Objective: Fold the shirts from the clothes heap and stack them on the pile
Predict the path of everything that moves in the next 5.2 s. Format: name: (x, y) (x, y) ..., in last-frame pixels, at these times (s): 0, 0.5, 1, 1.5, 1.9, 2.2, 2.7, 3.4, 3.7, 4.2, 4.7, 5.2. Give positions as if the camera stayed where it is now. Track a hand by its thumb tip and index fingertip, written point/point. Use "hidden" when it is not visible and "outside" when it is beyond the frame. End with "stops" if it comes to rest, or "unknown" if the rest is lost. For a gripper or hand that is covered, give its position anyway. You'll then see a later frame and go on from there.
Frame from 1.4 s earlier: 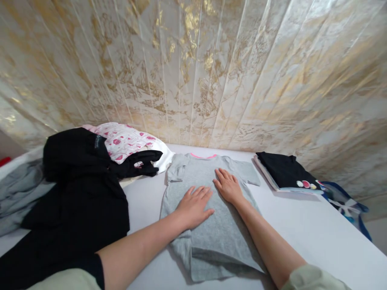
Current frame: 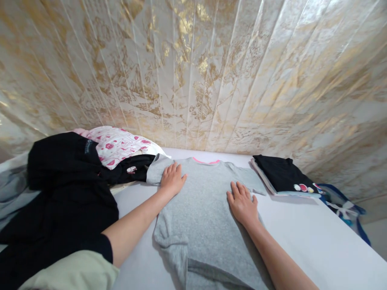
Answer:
grey T-shirt with pink collar: (204, 219) (202, 217) (201, 215) (201, 214) (203, 217) (203, 217) (202, 216) (203, 226) (203, 226) (197, 213) stops
left hand: (185, 174)/(181, 166) (186, 175)/(183, 166) (185, 175)/(182, 166) (185, 175)/(181, 166) (185, 175)/(181, 166) (186, 175)/(182, 166) (187, 182)/(187, 175) (176, 217)/(170, 228) (198, 191)/(195, 179) (189, 176)/(184, 165) (181, 172)/(177, 163) (181, 172)/(177, 162)
right hand: (229, 192)/(232, 183) (200, 179)/(201, 169) (197, 171)/(199, 163) (216, 167)/(220, 160) (210, 198)/(212, 183) (212, 198)/(214, 183) (215, 189)/(218, 177) (214, 190)/(216, 179) (203, 198)/(204, 183) (203, 176)/(205, 167) (210, 167)/(214, 160) (226, 185)/(232, 175)

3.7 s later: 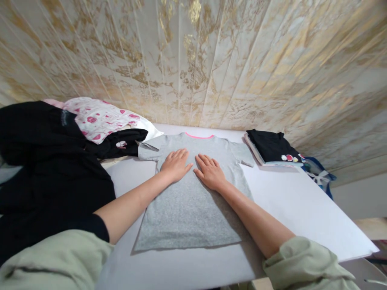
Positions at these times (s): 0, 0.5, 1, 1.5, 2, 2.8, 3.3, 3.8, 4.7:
grey T-shirt with pink collar: (193, 192) (189, 182) (185, 182) (187, 183) (192, 182) (191, 183) (191, 183) (193, 183) (194, 180)
left hand: (191, 163)/(188, 153) (181, 150)/(177, 141) (173, 147)/(169, 138) (173, 147)/(169, 138) (196, 181)/(197, 167) (190, 176)/(189, 164) (202, 153)/(198, 144) stops
right hand: (195, 169)/(197, 157) (196, 150)/(198, 142) (203, 141)/(207, 135) (218, 158)/(224, 149) (220, 158)/(225, 149) (224, 179)/(226, 166) (236, 161)/(236, 155) (239, 149)/(240, 150) (234, 139)/(230, 137)

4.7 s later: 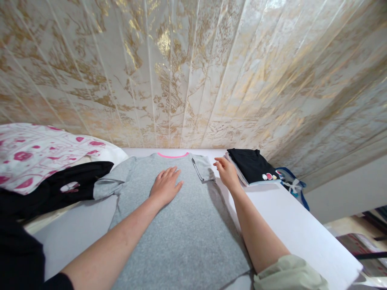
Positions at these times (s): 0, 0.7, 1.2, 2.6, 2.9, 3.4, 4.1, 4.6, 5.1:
grey T-shirt with pink collar: (177, 219) (177, 219) (178, 222) (178, 222) (178, 222) (178, 222) (185, 217) stops
left hand: (181, 182)/(180, 172) (181, 181)/(180, 172) (181, 181)/(180, 172) (186, 264)/(184, 226) (203, 269)/(199, 229) (176, 249)/(176, 246) (119, 172)/(122, 176) (155, 174)/(155, 180) (153, 162)/(152, 161)
right hand: (216, 164)/(213, 160) (204, 173)/(202, 173) (201, 175)/(208, 167) (195, 173)/(200, 164) (201, 174)/(205, 165) (148, 191)/(150, 175) (141, 201)/(140, 183) (167, 171)/(166, 165) (166, 179)/(158, 176)

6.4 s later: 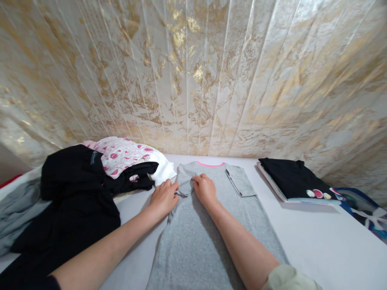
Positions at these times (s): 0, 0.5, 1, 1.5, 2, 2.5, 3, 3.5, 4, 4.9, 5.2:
left hand: (175, 192)/(178, 190) (189, 180)/(189, 171) (187, 177)/(186, 169) (192, 175)/(191, 167) (198, 178)/(193, 168) (198, 178)/(193, 168) unknown
right hand: (197, 181)/(192, 179) (195, 180)/(195, 172) (197, 179)/(197, 171) (199, 180)/(199, 172) (220, 177)/(221, 174) (240, 187)/(238, 186) (243, 183)/(243, 185) (231, 176)/(237, 169) (229, 175)/(235, 169) unknown

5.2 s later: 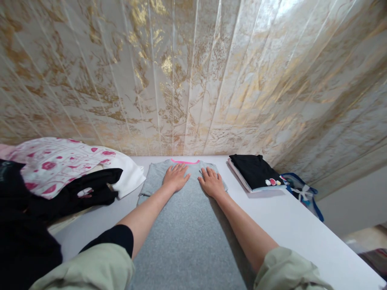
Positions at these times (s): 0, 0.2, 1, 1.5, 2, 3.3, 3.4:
left hand: (189, 174)/(188, 166) (189, 174)/(188, 166) (173, 171)/(170, 162) (174, 174)/(170, 164) (143, 232)/(146, 218) (153, 240)/(155, 234) (162, 238)/(165, 224)
right hand: (199, 177)/(202, 169) (194, 173)/(196, 164) (189, 174)/(192, 166) (186, 197)/(187, 182) (186, 196)/(187, 183) (200, 232)/(200, 210) (193, 239)/(193, 214)

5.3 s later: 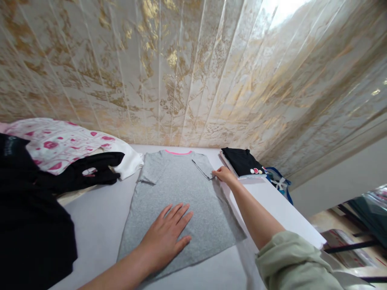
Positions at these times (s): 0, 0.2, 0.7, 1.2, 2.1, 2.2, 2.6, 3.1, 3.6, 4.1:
grey T-shirt with pink collar: hidden (180, 206) (179, 207) (172, 208) (171, 209) (170, 209) (168, 208) stops
left hand: (190, 238)/(194, 215) (190, 238)/(194, 215) (190, 238)/(193, 215) (190, 238)/(193, 215) (188, 237)/(194, 214) (188, 237)/(194, 215) (188, 236)/(193, 215) (189, 236)/(196, 218) (205, 242)/(204, 245) (204, 252)/(206, 251)

